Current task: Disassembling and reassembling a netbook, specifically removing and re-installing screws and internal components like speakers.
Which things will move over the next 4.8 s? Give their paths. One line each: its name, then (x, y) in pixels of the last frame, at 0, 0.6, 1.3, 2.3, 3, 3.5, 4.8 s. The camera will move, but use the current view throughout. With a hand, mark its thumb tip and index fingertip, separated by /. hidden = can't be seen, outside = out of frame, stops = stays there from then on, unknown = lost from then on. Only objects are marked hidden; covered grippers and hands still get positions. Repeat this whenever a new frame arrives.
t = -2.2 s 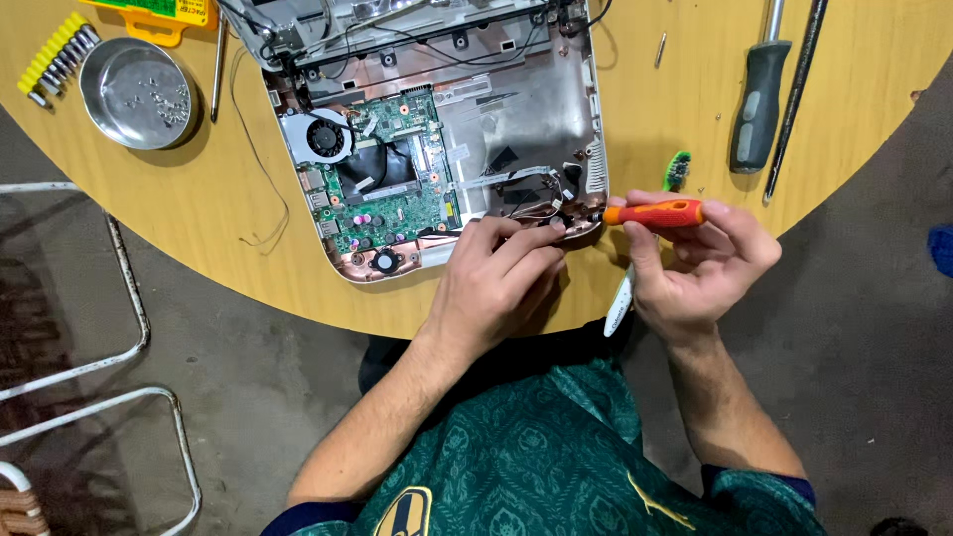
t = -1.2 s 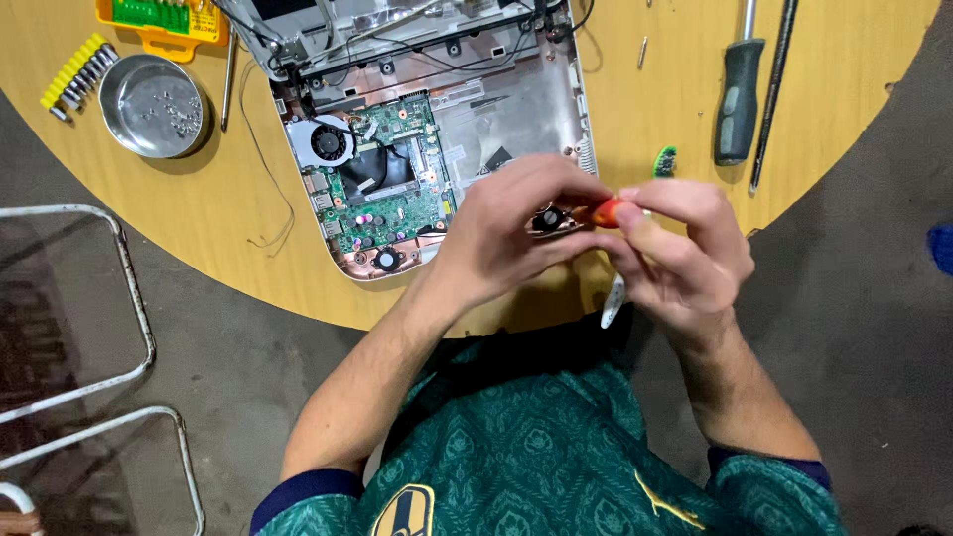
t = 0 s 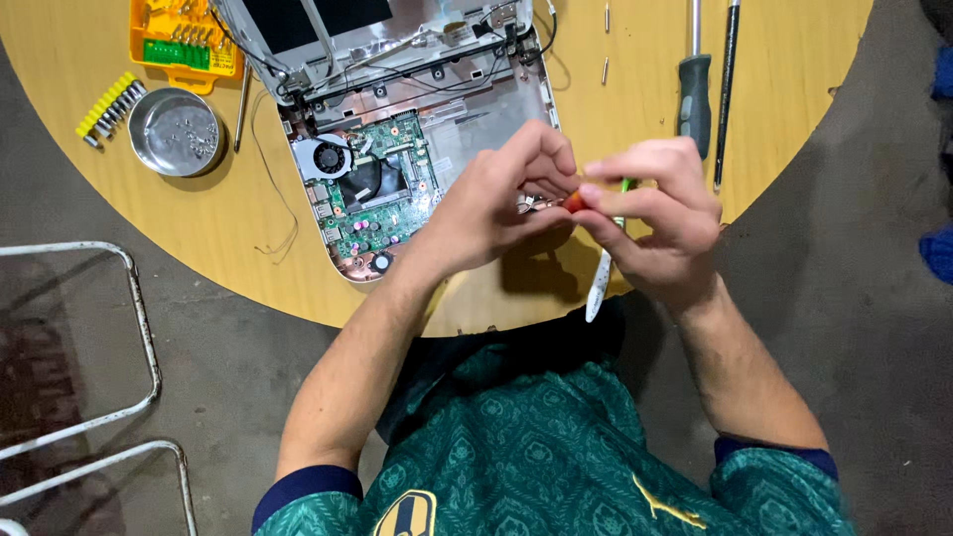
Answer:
orange and red screwdriver: (575, 201) (583, 216) (576, 203) (573, 204) (584, 216) (455, 209) (230, 110)
left hand: (575, 222)/(576, 170) (579, 230)/(594, 201) (578, 232)/(587, 188) (569, 226)/(581, 215) (453, 264)/(452, 262) (377, 268)/(370, 258) (309, 242)/(321, 249)
right hand: (574, 206)/(581, 201) (580, 213)/(590, 211) (566, 212)/(585, 198) (573, 214)/(573, 214) (595, 234)/(619, 181) (461, 234)/(481, 182) (237, 114)/(237, 76)

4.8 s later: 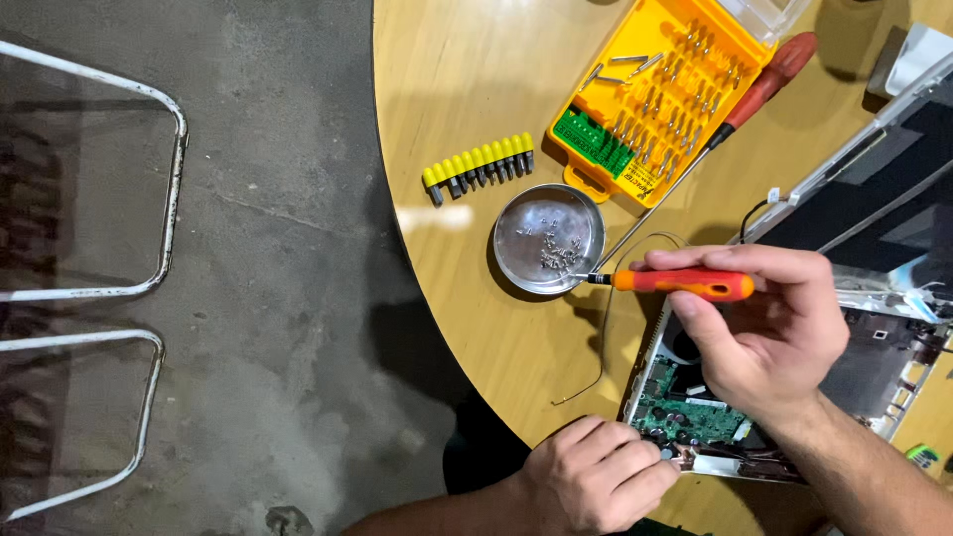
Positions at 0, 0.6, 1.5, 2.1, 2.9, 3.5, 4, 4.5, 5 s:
orange and red screwdriver: (670, 281) (682, 293) outside outside outside outside outside outside outside
left hand: (675, 464)/(669, 464) (665, 473)/(673, 468) outside outside outside outside outside outside (807, 511)/(829, 507)
right hand: (680, 295)/(722, 267) (694, 306)/(732, 274) outside outside outside outside outside outside outside

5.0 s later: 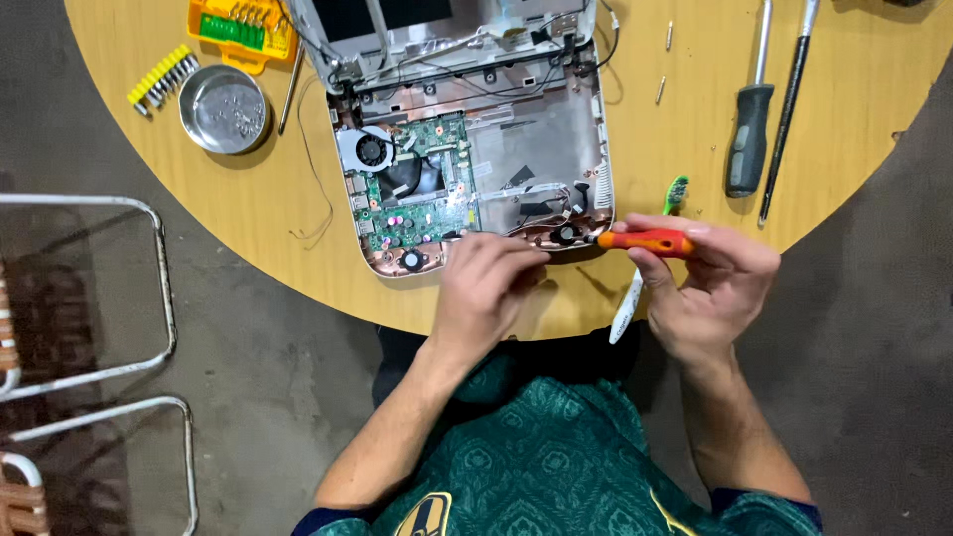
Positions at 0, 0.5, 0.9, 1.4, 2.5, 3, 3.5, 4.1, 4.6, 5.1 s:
orange and red screwdriver: (643, 241) (607, 237) (601, 236) (596, 237) (590, 238) (631, 228) stops
left hand: (538, 268)/(539, 251) (520, 254)/(528, 246) (519, 256)/(528, 246) (518, 256)/(527, 248) (520, 254)/(532, 244) (555, 252)/(549, 235) (553, 249)/(553, 243) stops
right hand: (635, 253)/(694, 228) (590, 249)/(649, 222) (587, 241)/(639, 216) (579, 247)/(632, 218) (574, 248)/(625, 224) (635, 231)/(687, 202) (636, 228)/(691, 200) (619, 240)/(679, 210) stops

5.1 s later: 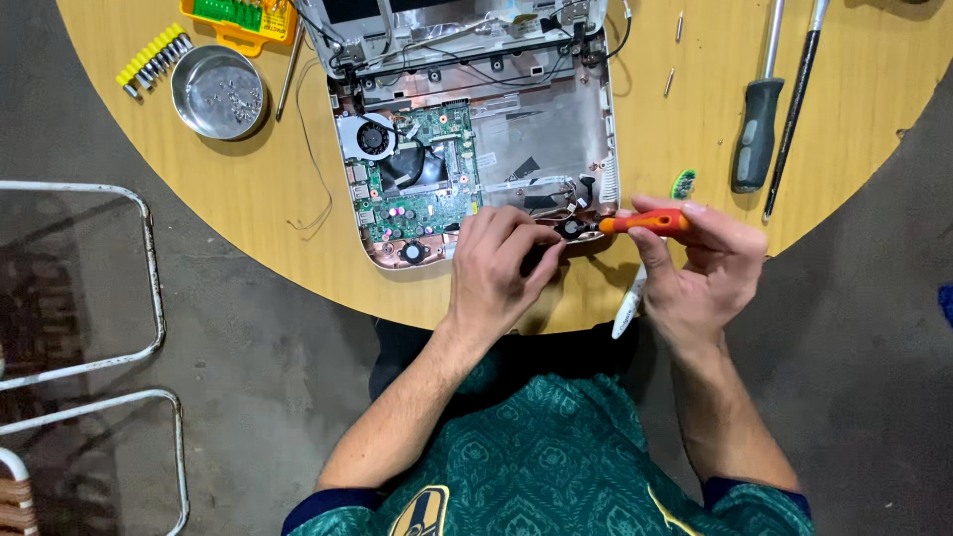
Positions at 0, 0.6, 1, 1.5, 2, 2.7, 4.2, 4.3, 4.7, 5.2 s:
orange and red screwdriver: (642, 223) (621, 238) (616, 242) (606, 234) (614, 222) (604, 222) (577, 229) (591, 222) (568, 232) (574, 225)
left hand: (556, 241)/(552, 240) (555, 242)/(550, 238) (556, 241)/(554, 240) (555, 242)/(552, 238) (539, 238)/(544, 224) (531, 243)/(544, 226) (569, 245)/(588, 190) (577, 258)/(589, 201) (560, 242)/(588, 191) (567, 236)/(589, 149)
right hand: (629, 229)/(690, 206) (615, 251)/(676, 228) (601, 252)/(660, 229) (592, 245)/(644, 214) (600, 230)/(655, 202) (590, 234)/(644, 203) (581, 226)/(577, 223) (578, 226)/(586, 217) (569, 235)/(559, 224) (574, 229)/(568, 219)

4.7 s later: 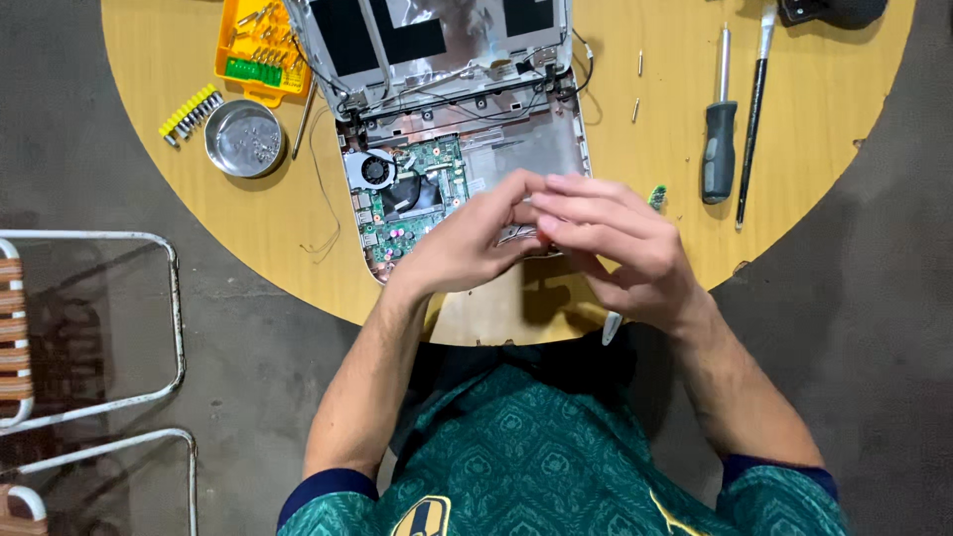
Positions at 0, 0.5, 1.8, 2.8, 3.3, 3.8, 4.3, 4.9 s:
orange and red screwdriver: (543, 235) (549, 229) (553, 244) (726, 192) (733, 190) (738, 201) (719, 187) (761, 188)
left hand: (542, 248)/(563, 201) (547, 242)/(560, 164) (555, 261)/(584, 174) (507, 254)/(538, 243) (544, 256)/(543, 252) (545, 258)/(552, 252) (518, 262)/(536, 241) (513, 274)/(527, 243)
right hand: (545, 239)/(534, 229) (551, 233)/(543, 224) (550, 247)/(555, 244) (710, 189)/(769, 206) (716, 186)/(766, 215) (717, 197)/(764, 221) (715, 193)/(751, 209) (771, 183)/(801, 203)

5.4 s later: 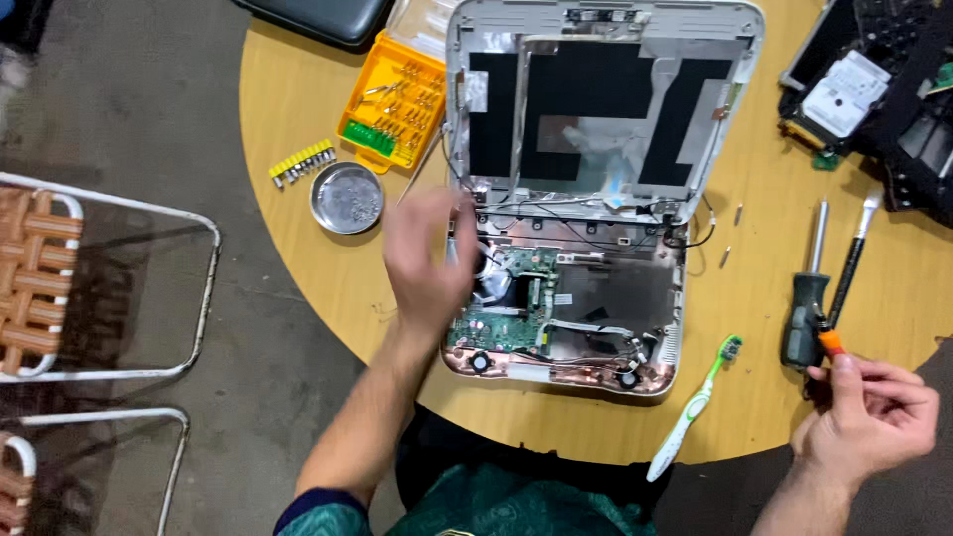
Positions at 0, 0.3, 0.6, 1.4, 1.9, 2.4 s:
orange and red screwdriver: (832, 347) (829, 345) (833, 343) (797, 343) (806, 294) (805, 310)
left hand: (475, 221)/(469, 228) (457, 149)/(448, 138) (426, 146)/(427, 131) (434, 155)/(400, 124) (540, 299)/(543, 284) (554, 309)/(564, 298)
right hand: (842, 353)/(868, 390) (842, 351)/(869, 390) (849, 350)/(868, 392) (791, 333)/(796, 362) (811, 292)/(810, 315) (833, 286)/(856, 295)

